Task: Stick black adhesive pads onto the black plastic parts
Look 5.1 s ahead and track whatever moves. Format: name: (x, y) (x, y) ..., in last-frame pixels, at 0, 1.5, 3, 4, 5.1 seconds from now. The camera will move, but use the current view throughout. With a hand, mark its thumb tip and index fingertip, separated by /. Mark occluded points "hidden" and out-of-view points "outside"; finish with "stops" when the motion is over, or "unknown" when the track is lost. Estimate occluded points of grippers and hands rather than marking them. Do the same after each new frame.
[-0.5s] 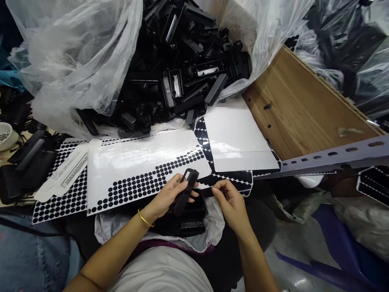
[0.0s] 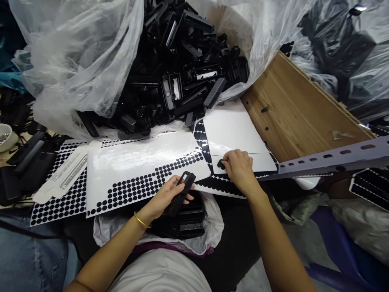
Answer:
black plastic part: (181, 193) (179, 201) hidden hidden hidden
black plastic part: hidden hidden (145, 130) (144, 147) (174, 181)
left hand: (187, 182)/(187, 184) (187, 188)/(188, 176) (143, 138)/(152, 131) (152, 148)/(145, 143) (176, 174)/(175, 180)
right hand: (224, 159)/(224, 161) (193, 182)/(194, 188) (180, 179)/(178, 183) (170, 182)/(171, 186) (181, 180)/(181, 184)

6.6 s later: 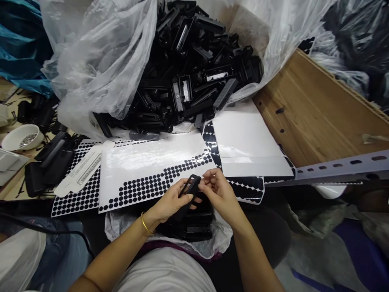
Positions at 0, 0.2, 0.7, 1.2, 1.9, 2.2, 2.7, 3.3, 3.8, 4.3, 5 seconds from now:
black plastic part: hidden hidden hidden hidden hidden hidden hidden (165, 148) (169, 174) (160, 170) (182, 183)
left hand: (198, 194)/(199, 183) (197, 196)/(198, 184) (196, 197)/(197, 185) (195, 195)/(195, 185) (194, 189)/(192, 186) (191, 188)/(189, 186) (158, 144)/(159, 134) (163, 151)/(163, 153) (169, 164)/(171, 165) (156, 159)/(158, 162) (182, 169)/(183, 173)
right hand: (200, 183)/(204, 177) (201, 184)/(204, 179) (200, 183)/(206, 179) (198, 183)/(203, 182) (198, 182)/(202, 183) (196, 183)/(193, 182) (207, 180)/(207, 179) (181, 176)/(178, 175) (180, 175)/(177, 177) (175, 176)/(174, 175) (187, 178)/(188, 183)

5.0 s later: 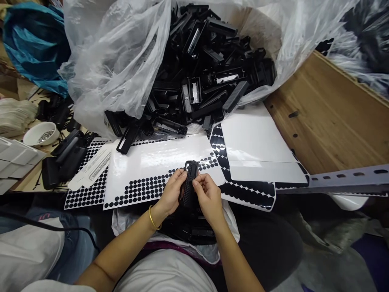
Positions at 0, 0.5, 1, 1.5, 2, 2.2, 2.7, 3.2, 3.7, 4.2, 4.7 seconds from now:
black plastic part: (189, 184) (189, 184) (189, 176) (205, 184) (209, 202) hidden hidden hidden hidden hidden hidden
sheet of oval black pads: (244, 191) (244, 191) (242, 190) (248, 186) (250, 185) (251, 185) (251, 186) (252, 187) (254, 187) (251, 186) (251, 186)
left hand: (190, 171)/(190, 174) (191, 170)/(192, 175) (189, 163)/(191, 169) (207, 174)/(202, 177) (210, 206)/(206, 205) (203, 209)/(202, 210) (203, 202)/(203, 204) (207, 197)/(214, 202) (210, 199)/(222, 199) (209, 197)/(210, 194) (209, 198)/(211, 196)
right hand: (194, 180)/(195, 185) (201, 185)/(199, 187) (219, 194)/(214, 194) (224, 193)/(222, 191) (229, 188)/(224, 183) (228, 189)/(227, 186) (251, 192)/(248, 189) (255, 192)/(247, 190) (243, 191)/(234, 189) (254, 192)/(250, 193) (261, 192)/(260, 195)

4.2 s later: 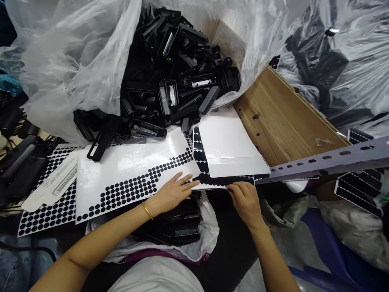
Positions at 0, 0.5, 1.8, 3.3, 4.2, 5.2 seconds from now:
black plastic part: hidden hidden (167, 202) (164, 210) hidden hidden
left hand: (190, 196)/(191, 192) (190, 196)/(192, 194) (170, 184)/(173, 182) (172, 187)/(176, 182) (158, 172)/(160, 160) (151, 117)/(152, 108)
right hand: (228, 186)/(225, 187) (234, 185)/(234, 188) (184, 195)/(186, 202) (176, 187)/(180, 193) (190, 185)/(193, 183) (172, 182)/(173, 180)

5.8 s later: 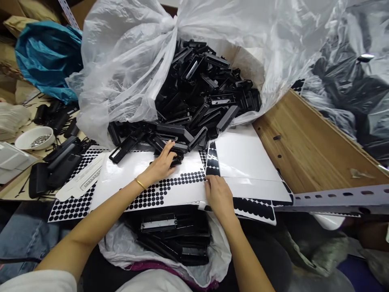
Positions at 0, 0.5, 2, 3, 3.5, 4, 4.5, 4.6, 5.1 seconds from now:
black plastic part: (170, 161) (165, 184) (179, 200) (186, 203) (188, 204) (186, 202) (187, 200) (188, 199) (188, 196)
sheet of round black pads: (153, 180) (148, 182) (143, 177) stops
left hand: (175, 165)/(178, 158) (168, 175)/(169, 166) (182, 186)/(184, 187) (191, 203)/(194, 188) (191, 203)/(193, 187) (190, 200)/(190, 185) (179, 212)/(191, 184) (181, 213)/(191, 183) (192, 214)/(191, 179)
right hand: (207, 181)/(204, 183) (208, 180)/(206, 184) (207, 206)/(204, 205) (194, 206)/(197, 214) (188, 205)/(192, 213) (188, 205)/(189, 212) (189, 202)/(189, 209) stops

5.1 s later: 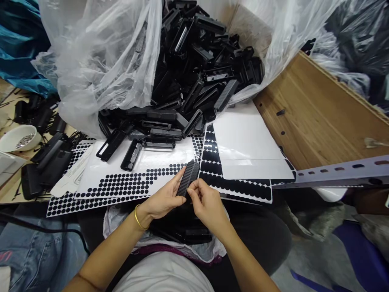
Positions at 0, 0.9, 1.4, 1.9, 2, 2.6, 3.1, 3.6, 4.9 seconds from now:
black plastic part: (187, 182) (174, 226) (174, 226) hidden hidden hidden hidden hidden hidden
black plastic part: (131, 154) (132, 155) (169, 182) (173, 184) (173, 184) (189, 187) (186, 194) (186, 198) (180, 198)
oval black adhesive pad: hidden hidden hidden hidden hidden (210, 192) (201, 188) (200, 184) hidden
left hand: (191, 201)/(189, 166) (147, 162)/(142, 152) (173, 172)/(177, 170) (177, 173)/(179, 169) (176, 173)/(178, 169) (191, 174)/(193, 177) (190, 181)/(192, 174) (190, 183)/(194, 176) (190, 187)/(188, 177)
right hand: (190, 187)/(190, 194) (193, 174)/(190, 173) (181, 174)/(183, 179) (181, 179)/(182, 186) (180, 180)/(181, 186) (216, 193)/(212, 192) (205, 182)/(206, 187) (198, 179)/(201, 186) (196, 179)/(196, 177)

